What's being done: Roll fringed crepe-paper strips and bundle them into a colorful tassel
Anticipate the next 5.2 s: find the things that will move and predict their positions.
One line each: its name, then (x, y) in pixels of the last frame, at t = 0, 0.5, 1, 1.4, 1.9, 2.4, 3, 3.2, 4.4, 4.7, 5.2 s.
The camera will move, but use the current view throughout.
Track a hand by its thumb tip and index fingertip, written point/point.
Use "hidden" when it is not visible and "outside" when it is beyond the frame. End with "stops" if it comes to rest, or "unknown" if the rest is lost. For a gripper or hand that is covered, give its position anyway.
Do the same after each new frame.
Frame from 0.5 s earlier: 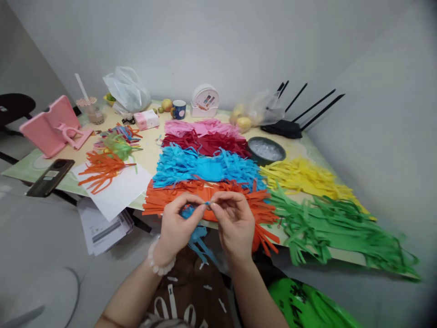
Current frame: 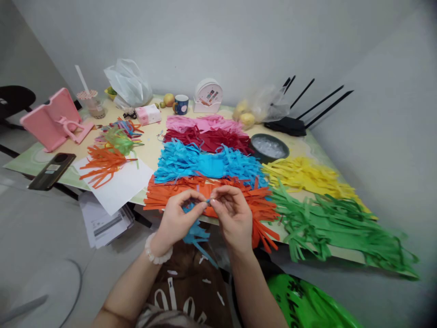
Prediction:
blue crepe-paper tassel: (196, 231) (202, 229) (201, 228) (197, 232) (195, 233) (199, 225) (202, 232) (200, 231) (159, 239) (31, 177) (87, 158)
left hand: (207, 203)/(206, 205) (207, 203)/(208, 205) (207, 204)/(206, 204) (206, 203)/(204, 206) (206, 208)/(206, 210) (201, 205)/(204, 205) (211, 209)/(209, 203) (205, 206)/(207, 208) (152, 203)/(153, 215) (87, 162)/(89, 162) (122, 156)/(127, 157)
right hand: (211, 200)/(217, 192) (211, 202)/(215, 196) (214, 201)/(215, 196) (209, 203)/(210, 201) (208, 203)/(209, 206) (207, 201)/(208, 204) (214, 199)/(214, 206) (208, 202)/(209, 205) (192, 201)/(189, 195) (186, 198)/(183, 200) (210, 147)/(204, 146)

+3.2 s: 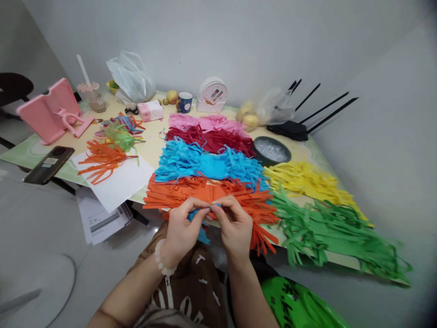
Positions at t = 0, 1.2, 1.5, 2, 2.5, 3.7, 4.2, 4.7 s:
blue crepe-paper tassel: (203, 234) (166, 240) (32, 172) (85, 156) (100, 158) stops
dark red fringed crepe-paper strip: hidden hidden hidden hidden (220, 138) (219, 137) (214, 125) hidden
left hand: (208, 208)/(209, 210) (154, 203)/(154, 214) (87, 157)/(88, 157) (123, 152)/(128, 154) (211, 147)/(213, 147) (214, 142)/(211, 141) (203, 113)/(205, 113) unknown
right hand: (212, 204)/(213, 208) (196, 203)/(193, 197) (189, 199)/(185, 201) (213, 147)/(206, 146) (222, 149)/(224, 148) (223, 145)/(224, 145) (204, 142)/(207, 138) (217, 129)/(218, 129)

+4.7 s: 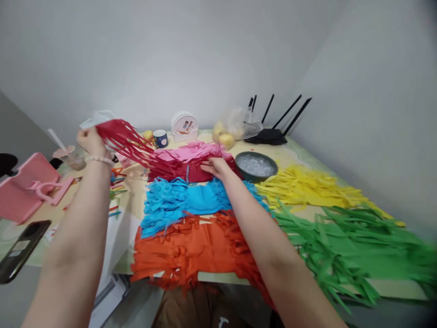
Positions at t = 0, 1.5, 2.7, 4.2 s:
dark red fringed crepe-paper strip: hidden (187, 283) (199, 303) (209, 287)
right hand: (197, 162)/(198, 161) (211, 289)/(203, 284) (237, 327)/(235, 319) (224, 284)/(229, 296)

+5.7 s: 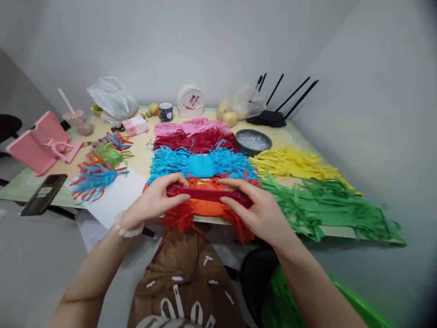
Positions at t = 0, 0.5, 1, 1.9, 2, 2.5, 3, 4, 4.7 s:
dark red fringed crepe-paper strip: (205, 194) (205, 194) (206, 193) (206, 196) (205, 198) (207, 209) (206, 202) (201, 178) (200, 194)
left hand: (192, 195)/(187, 193) (190, 192)/(195, 193) (192, 194)/(191, 190) (189, 198)/(194, 200) (188, 200)/(192, 205) (202, 207)/(202, 213) (198, 201)/(212, 199) (191, 172)/(196, 168) (199, 176)/(202, 177)
right hand: (223, 196)/(217, 187) (225, 196)/(219, 192) (223, 197)/(218, 192) (221, 199)/(217, 201) (223, 201)/(217, 203) (228, 214)/(214, 210) (208, 206)/(206, 210) (244, 132)/(241, 136) (241, 138)/(238, 138)

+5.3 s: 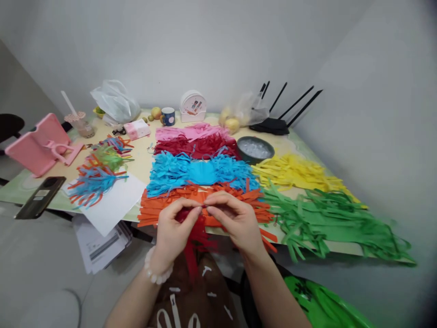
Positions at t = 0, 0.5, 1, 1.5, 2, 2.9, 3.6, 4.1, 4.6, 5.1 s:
dark red fringed crepe-paper strip: (197, 235) (200, 244) (199, 245) (199, 248) (204, 247) (200, 248) (202, 253) (202, 252) (204, 249) (204, 248)
small clear plastic ring: (206, 207) (203, 215) (203, 215) (202, 215) (206, 218) (204, 221) (205, 220) (204, 222) hidden hidden
left hand: (199, 208)/(201, 209) (199, 215)/(201, 217) (197, 215)/(200, 213) (199, 215)/(201, 216) (202, 218)/(205, 220) (200, 222)/(199, 223) (199, 223)/(203, 226) (203, 223)/(206, 227) (200, 223)/(199, 219) (197, 225)/(197, 221)
right hand: (207, 207)/(206, 205) (205, 213)/(204, 213) (206, 215)/(207, 207) (204, 214)/(206, 214) (206, 216)/(209, 215) (205, 220)/(207, 218) (206, 222)/(209, 219) (206, 223)/(207, 222) (204, 224)/(205, 219) (200, 223)/(200, 224)

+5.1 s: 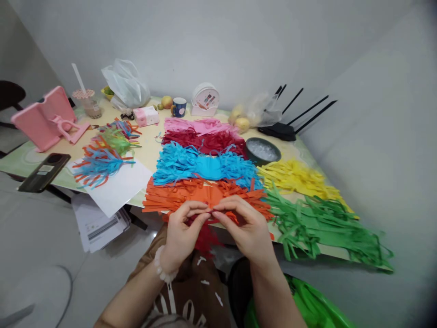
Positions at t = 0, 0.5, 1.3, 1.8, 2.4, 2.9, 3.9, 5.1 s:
dark red fringed crepe-paper strip: (206, 237) (197, 229) (54, 170) (91, 169) stops
pink fringed crepe-paper strip: hidden hidden hidden (202, 118) (209, 122) (209, 121) (207, 120) (167, 82)
left hand: (209, 213)/(208, 209) (193, 209)/(191, 209) (91, 162)/(96, 159) (158, 141)/(155, 144) (203, 130)/(201, 128) (204, 128)/(201, 127) (202, 125)/(200, 124) (153, 60)/(149, 62)
right hand: (214, 211)/(213, 212) (201, 201)/(201, 207) (177, 203)/(174, 198) (218, 128)/(217, 130) (213, 130)/(215, 129) (212, 126)/(214, 126) (213, 121)/(214, 122) (211, 110)/(211, 113)

